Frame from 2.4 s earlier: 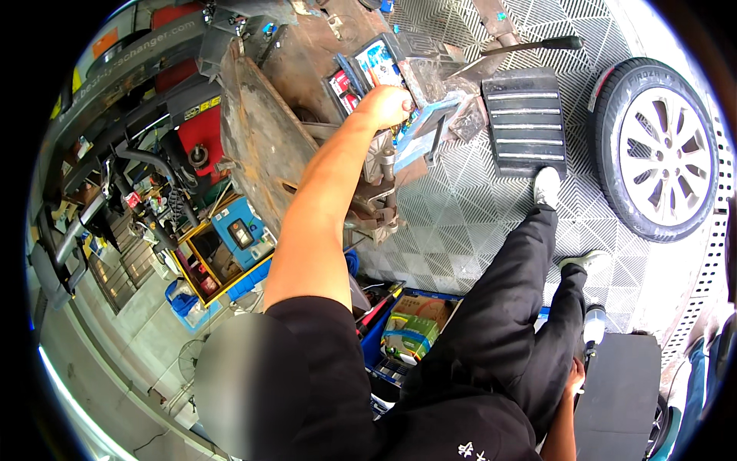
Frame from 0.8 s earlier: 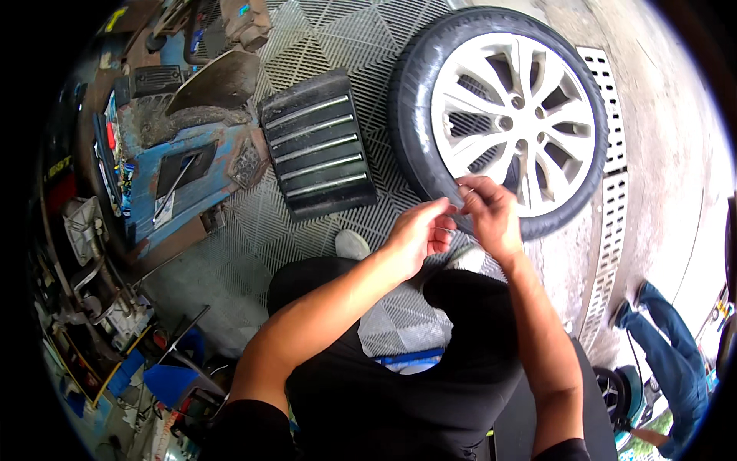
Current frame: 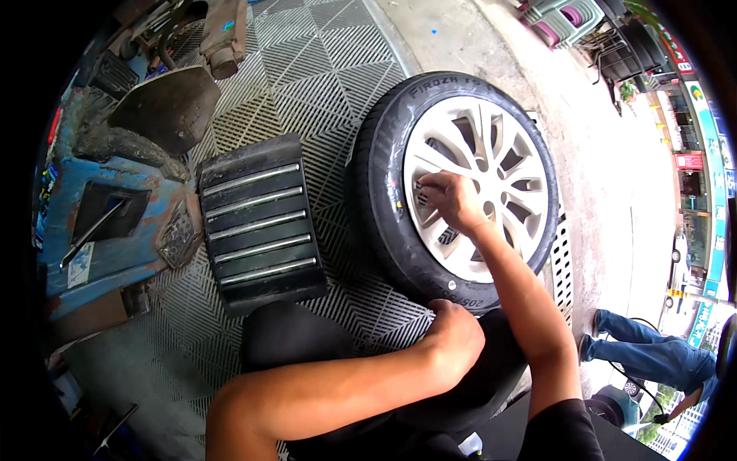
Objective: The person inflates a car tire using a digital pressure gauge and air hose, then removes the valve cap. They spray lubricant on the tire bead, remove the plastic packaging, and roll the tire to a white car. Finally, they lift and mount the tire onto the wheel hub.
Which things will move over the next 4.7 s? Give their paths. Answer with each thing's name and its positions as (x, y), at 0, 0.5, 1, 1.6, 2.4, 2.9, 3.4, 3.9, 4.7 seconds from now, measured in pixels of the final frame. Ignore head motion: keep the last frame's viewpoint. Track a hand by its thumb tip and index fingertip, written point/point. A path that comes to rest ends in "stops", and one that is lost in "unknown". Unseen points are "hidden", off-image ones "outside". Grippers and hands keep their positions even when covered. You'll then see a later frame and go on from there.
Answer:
left hand: (454, 345)/(451, 345) (452, 356)/(448, 357) (448, 353)/(445, 352) (447, 351)/(442, 351) (447, 357)/(444, 351) (449, 357)/(447, 351) (449, 356)/(449, 340) (447, 356)/(443, 353) (439, 165)/(422, 163)
right hand: (427, 191)/(423, 182) (419, 192)/(423, 194) (420, 190)/(428, 196) (414, 185)/(428, 194) (417, 184)/(429, 192) (419, 184)/(430, 187) (418, 184)/(430, 192) (421, 182)/(430, 184) (471, 171)/(465, 177)

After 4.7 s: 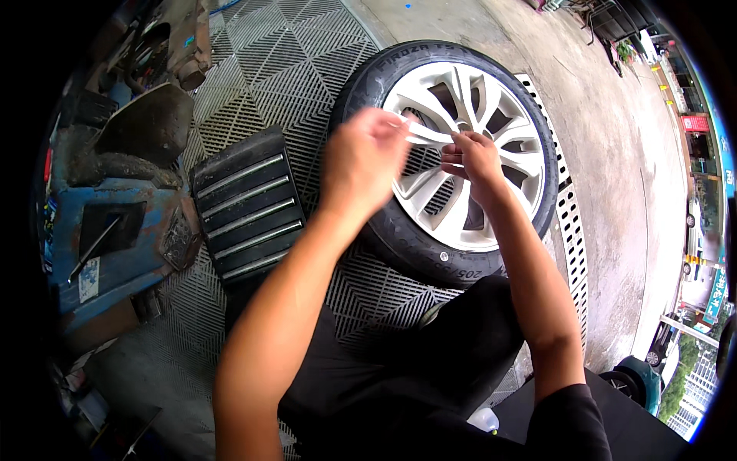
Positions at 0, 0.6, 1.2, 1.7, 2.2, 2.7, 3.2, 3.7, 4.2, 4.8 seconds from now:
car wheel with black tire and silver rim: (449, 161) (456, 163) (576, 162) (627, 186) (628, 237) (639, 240) (652, 243) (649, 241) (659, 241) (644, 238)
white and blue tire label: hidden hidden (595, 115) (650, 170) (647, 249) (650, 258) (653, 268) (639, 260) (666, 265) (652, 266)
left hand: (403, 131)/(390, 133) (328, 139)/(358, 143) (615, 185)/(532, 130) (651, 259)/(625, 184) (655, 203)/(650, 178) (655, 206)/(651, 195) (662, 222)/(658, 212) (650, 213)/(644, 204) (669, 224)/(670, 211) (659, 226)/(656, 219)
right hand: (451, 135)/(447, 143) (429, 161)/(421, 168) (633, 286)/(626, 254) (666, 222)/(664, 220) (644, 314)/(635, 307) (654, 278)/(648, 268) (653, 288)/(647, 278) stops

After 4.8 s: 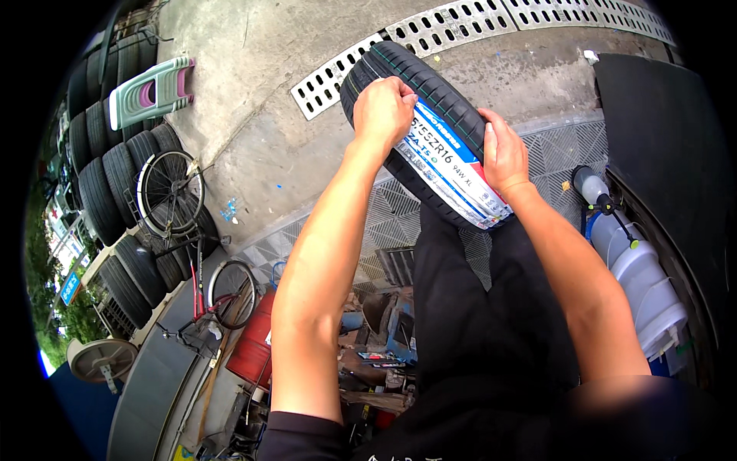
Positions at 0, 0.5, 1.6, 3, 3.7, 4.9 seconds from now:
left hand: (412, 99)/(405, 97) (410, 117)/(398, 89) (400, 154)/(397, 164) (406, 153)/(397, 164) (409, 147)/(396, 162) (410, 146)/(397, 161)
right hand: (488, 127)/(482, 112) (487, 129)/(483, 113) (425, 98)/(423, 92) (419, 112)/(409, 96) (408, 110)/(401, 102) (408, 104)/(400, 104)

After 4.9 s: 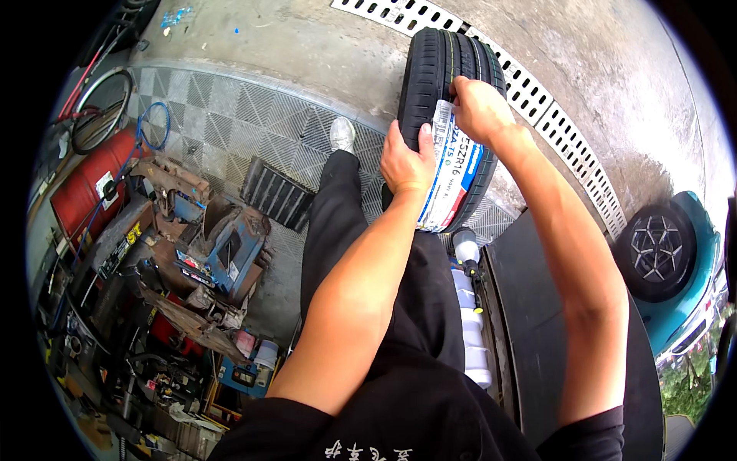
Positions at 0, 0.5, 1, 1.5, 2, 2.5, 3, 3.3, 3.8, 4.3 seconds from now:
car wheel with black tire and silver rim: (449, 128) (444, 130) (451, 137) (442, 136) (460, 142) (460, 142) (460, 142) (460, 142) (460, 142) (484, 126)
white and blue tire label: (453, 165) (445, 168) (455, 174) (442, 170) (433, 197) (444, 199) (432, 242) (428, 269) (435, 283) (446, 272)
left hand: (426, 127)/(396, 121) (423, 130)/(391, 121) (458, 128)/(465, 101) (456, 123)/(444, 108) (418, 168)/(412, 161) (431, 144)/(433, 139) (397, 279)/(397, 274) (392, 320)/(391, 314) (450, 323)/(436, 301) (546, 122)/(556, 84)
right hand: (464, 107)/(458, 98) (472, 130)/(467, 96) (484, 130)/(509, 100) (443, 176)/(499, 146) (444, 168)/(462, 137) (463, 163)/(459, 160) (439, 293)/(437, 279) (432, 326)/(432, 316) (432, 339)/(433, 331) (446, 346)/(453, 341)

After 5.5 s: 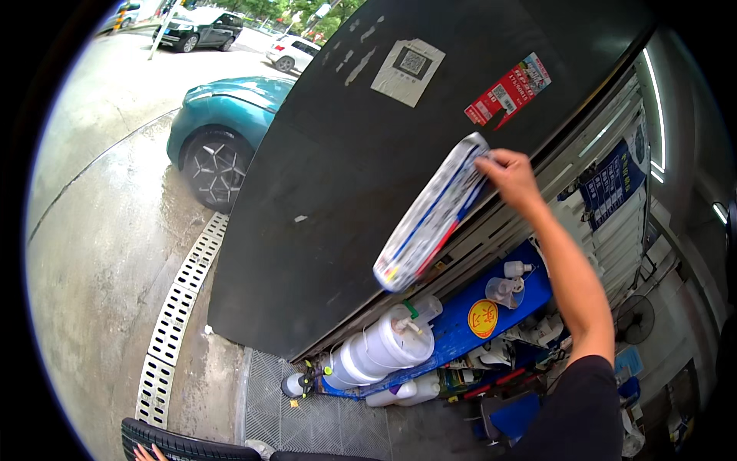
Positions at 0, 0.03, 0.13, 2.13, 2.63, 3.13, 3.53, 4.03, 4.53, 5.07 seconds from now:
car wheel with black tire and silver rim: (187, 447) (187, 445) (171, 437) (98, 419) hidden hidden hidden (54, 164) (81, 135) (112, 103)
white and blue tire label: (432, 213) (447, 200) (479, 158) hidden hidden hidden hidden hidden hidden hidden
right hand: (480, 163)/(479, 168) (493, 148)/(492, 152) (526, 111)/(525, 112) (131, 440)/(122, 392) unknown

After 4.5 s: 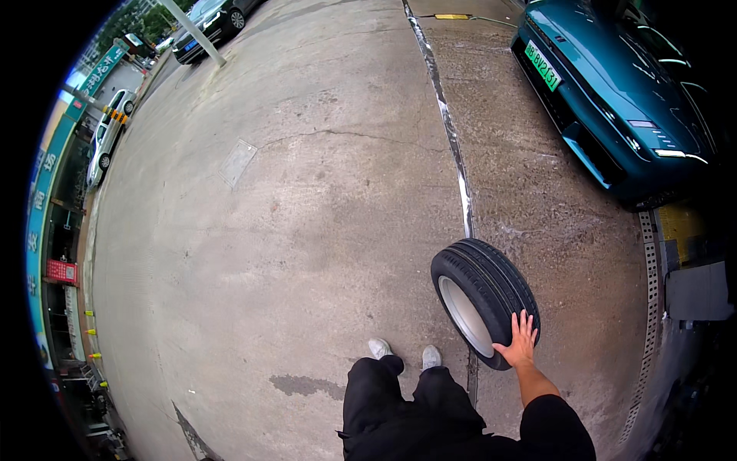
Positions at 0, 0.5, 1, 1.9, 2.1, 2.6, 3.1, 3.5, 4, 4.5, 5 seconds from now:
car wheel with black tire and silver rim: (485, 303) (415, 165) (387, 77) (375, 12) (376, 10) outside outside outside outside outside outside
left hand: (350, 459)/(344, 456) (258, 149)/(260, 149) (262, 121)/(262, 129) (320, 12)/(320, 15) (286, 27)/(284, 30) outside outside outside outside outside outside
right hand: (496, 347)/(517, 313) (409, 188)/(431, 172) (377, 84)/(399, 79) (370, 10)/(379, 9) (380, 8)/(392, 8) outside outside outside outside outside outside

